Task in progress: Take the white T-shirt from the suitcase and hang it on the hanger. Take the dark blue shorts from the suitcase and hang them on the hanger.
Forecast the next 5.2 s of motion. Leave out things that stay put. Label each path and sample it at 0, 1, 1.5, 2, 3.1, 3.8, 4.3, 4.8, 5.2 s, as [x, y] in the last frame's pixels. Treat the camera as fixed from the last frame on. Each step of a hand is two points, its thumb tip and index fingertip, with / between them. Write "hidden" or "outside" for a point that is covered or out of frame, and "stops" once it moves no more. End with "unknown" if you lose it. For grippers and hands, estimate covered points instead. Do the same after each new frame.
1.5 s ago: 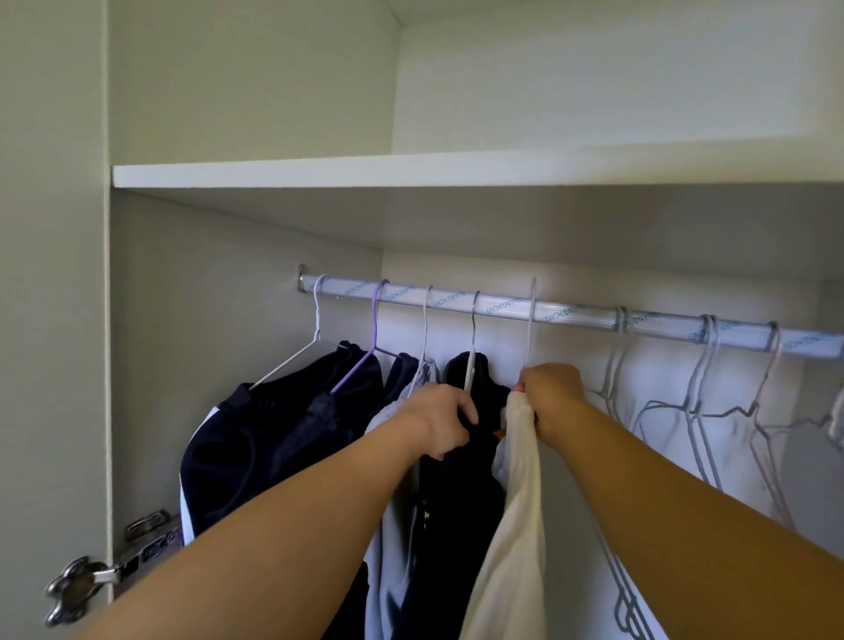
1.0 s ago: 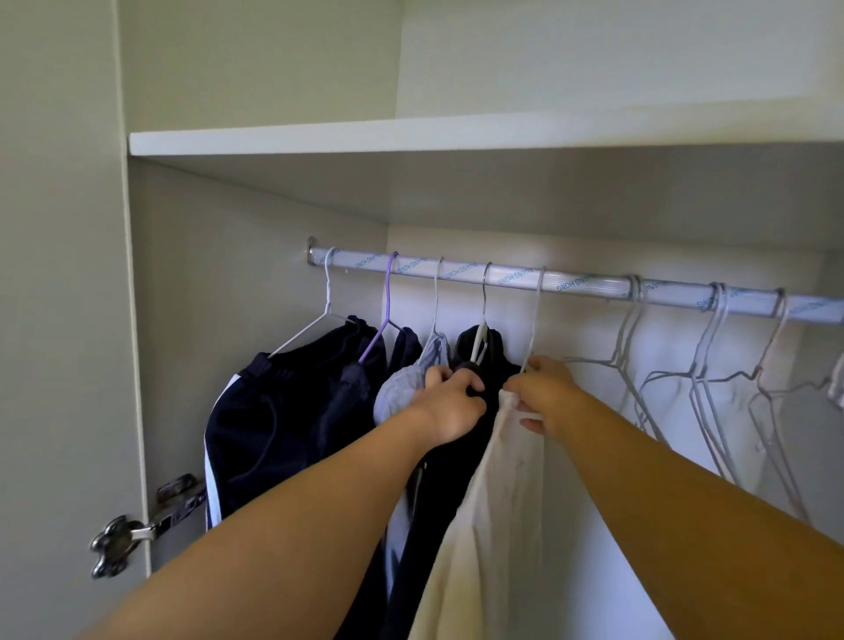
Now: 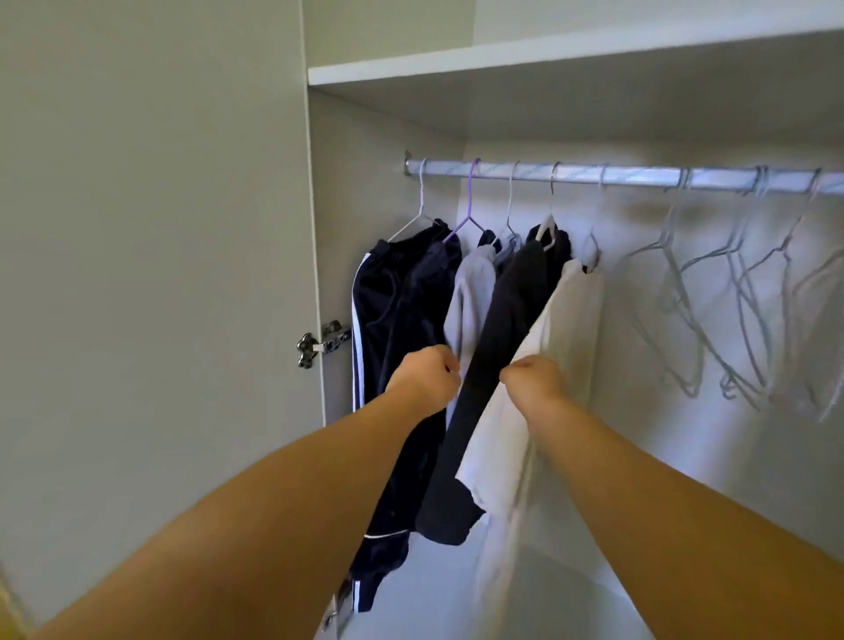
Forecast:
left hand: [449, 367]/[457, 362] outside outside outside outside outside outside outside outside
right hand: [504, 375]/[498, 374] outside outside outside outside outside unknown

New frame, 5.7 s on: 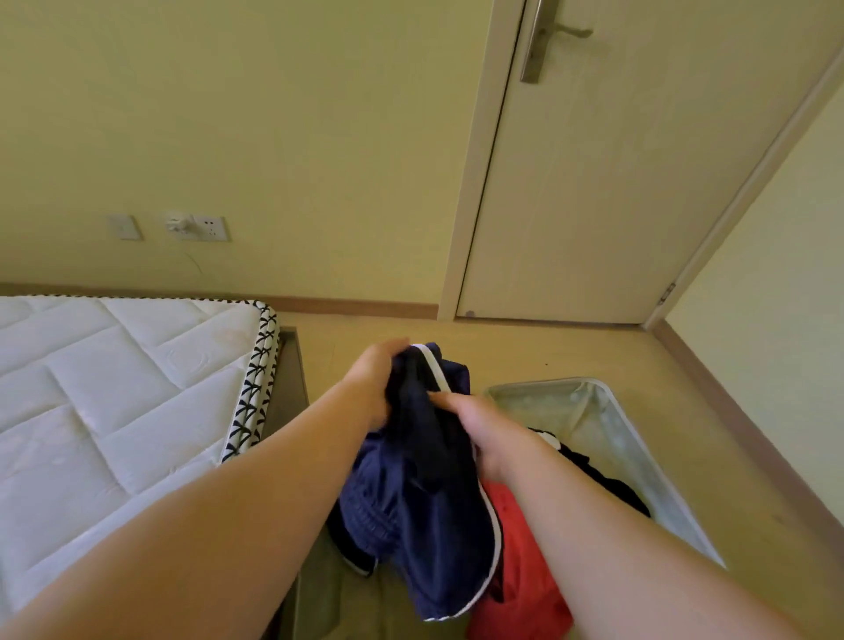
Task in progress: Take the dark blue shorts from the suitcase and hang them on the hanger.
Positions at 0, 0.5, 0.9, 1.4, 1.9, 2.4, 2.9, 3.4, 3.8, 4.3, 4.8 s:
dark blue shorts with white stripes: [419, 482] [375, 144] hidden hidden hidden hidden hidden hidden hidden hidden hidden
left hand: [415, 345]/[435, 363] [409, 75]/[413, 134] unknown
right hand: [410, 398]/[403, 411] [474, 69]/[459, 31] unknown

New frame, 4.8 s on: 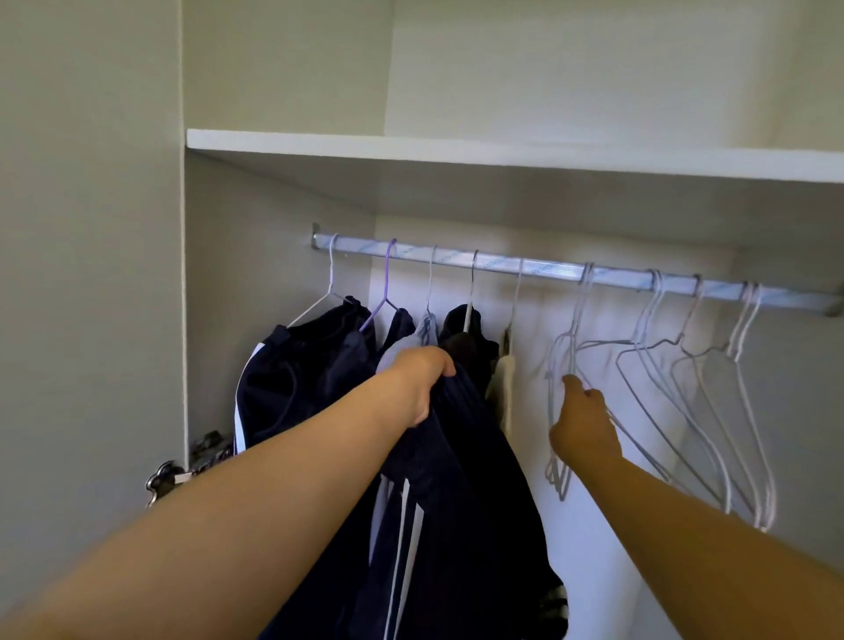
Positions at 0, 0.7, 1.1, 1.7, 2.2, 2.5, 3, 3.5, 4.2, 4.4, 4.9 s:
dark blue shorts with white stripes: [462, 515] [490, 518] [490, 635] outside hidden outside outside hidden hidden hidden hidden
white wire hanger: [570, 376] [575, 362] [573, 419] outside outside outside outside outside outside outside hidden
left hand: [447, 371]/[435, 367] [476, 386]/[459, 382] [484, 430]/[465, 405] outside/[451, 561] outside outside outside outside outside outside unknown
right hand: [562, 427]/[563, 381] [601, 373]/[600, 363] [613, 479]/[625, 518] outside outside outside outside unknown

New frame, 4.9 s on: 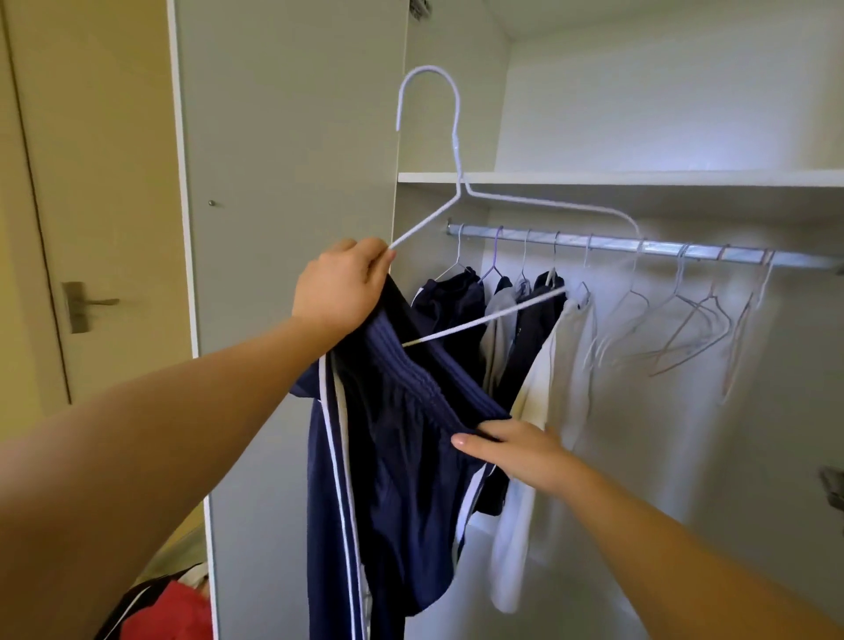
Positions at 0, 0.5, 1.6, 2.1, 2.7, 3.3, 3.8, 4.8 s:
dark blue shorts with white stripes: [396, 462] [394, 466] [393, 492] [414, 487] [486, 508] [620, 547] [605, 461] [514, 398]
white wire hanger: [475, 251] [431, 281] [432, 349] [442, 345] [485, 358] [594, 405] [590, 361] [546, 331]
left hand: [387, 241]/[376, 253] [337, 279]/[312, 299] [326, 362]/[315, 358] [371, 275]/[350, 312] [445, 353]/[445, 355] [534, 377]/[537, 382] [535, 360]/[553, 363] [529, 350]/[529, 353]
right hand: [449, 434]/[468, 459] [520, 408]/[536, 409] [518, 394]/[530, 398] [458, 382]/[496, 405] [528, 400]/[555, 409] [615, 451]/[612, 461] [590, 386]/[583, 394] [529, 349]/[524, 351]

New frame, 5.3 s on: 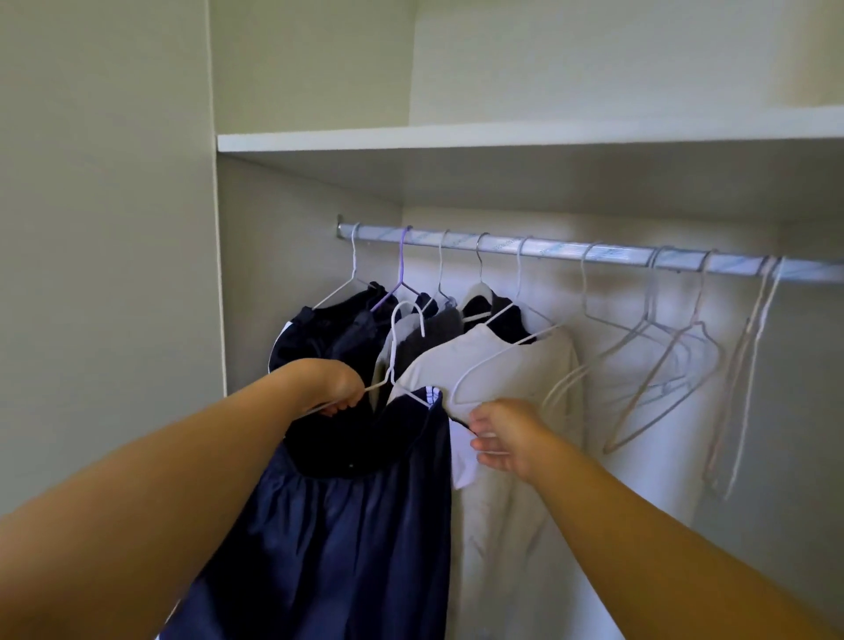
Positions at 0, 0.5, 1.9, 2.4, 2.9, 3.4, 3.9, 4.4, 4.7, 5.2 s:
dark blue shorts with white stripes: [343, 528] [361, 513] [441, 485] [523, 452] [521, 466] [506, 466] [525, 495] [525, 495] [525, 495] hidden
white wire hanger: [390, 385] [421, 372] [525, 338] [574, 281] [562, 312] [555, 316] [567, 328] [567, 328] hidden hidden
thin white wire hanger: [554, 363] [562, 357] [598, 368] [603, 386] [598, 387] [594, 381] [612, 362] [612, 362] hidden hidden
left hand: [346, 399]/[348, 406] [378, 385]/[379, 395] [491, 353]/[500, 363] [555, 314]/[560, 318] [549, 335]/[547, 345] [544, 348]/[537, 358] [507, 384]/[515, 383] outside outside unknown
right hand: [473, 417]/[469, 419] [483, 397]/[482, 400] [568, 369]/[577, 363] [612, 363]/[614, 345] [605, 366]/[604, 343] [597, 382]/[606, 351] [588, 386]/[581, 379] outside outside unknown

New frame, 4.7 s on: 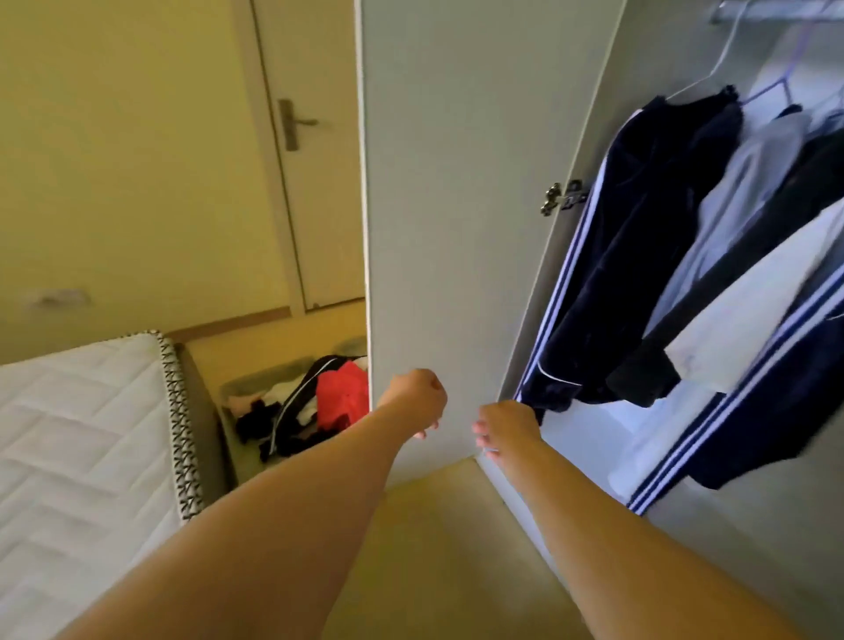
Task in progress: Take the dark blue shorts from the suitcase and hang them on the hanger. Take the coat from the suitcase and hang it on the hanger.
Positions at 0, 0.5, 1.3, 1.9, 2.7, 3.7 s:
navy and white zip coat: [301, 396] [301, 396] [301, 396] [301, 396] [289, 398] [267, 397]
left hand: [432, 393]/[443, 400] [241, 403]/[252, 406] [247, 396]/[254, 398] [270, 424]/[275, 427] [275, 415]/[267, 413] [261, 395]/[272, 390]
right hand: [483, 416]/[483, 417] [295, 412]/[288, 411] [288, 392]/[284, 393] [308, 417]/[304, 420] [307, 428]/[305, 429] [272, 377]/[264, 393]

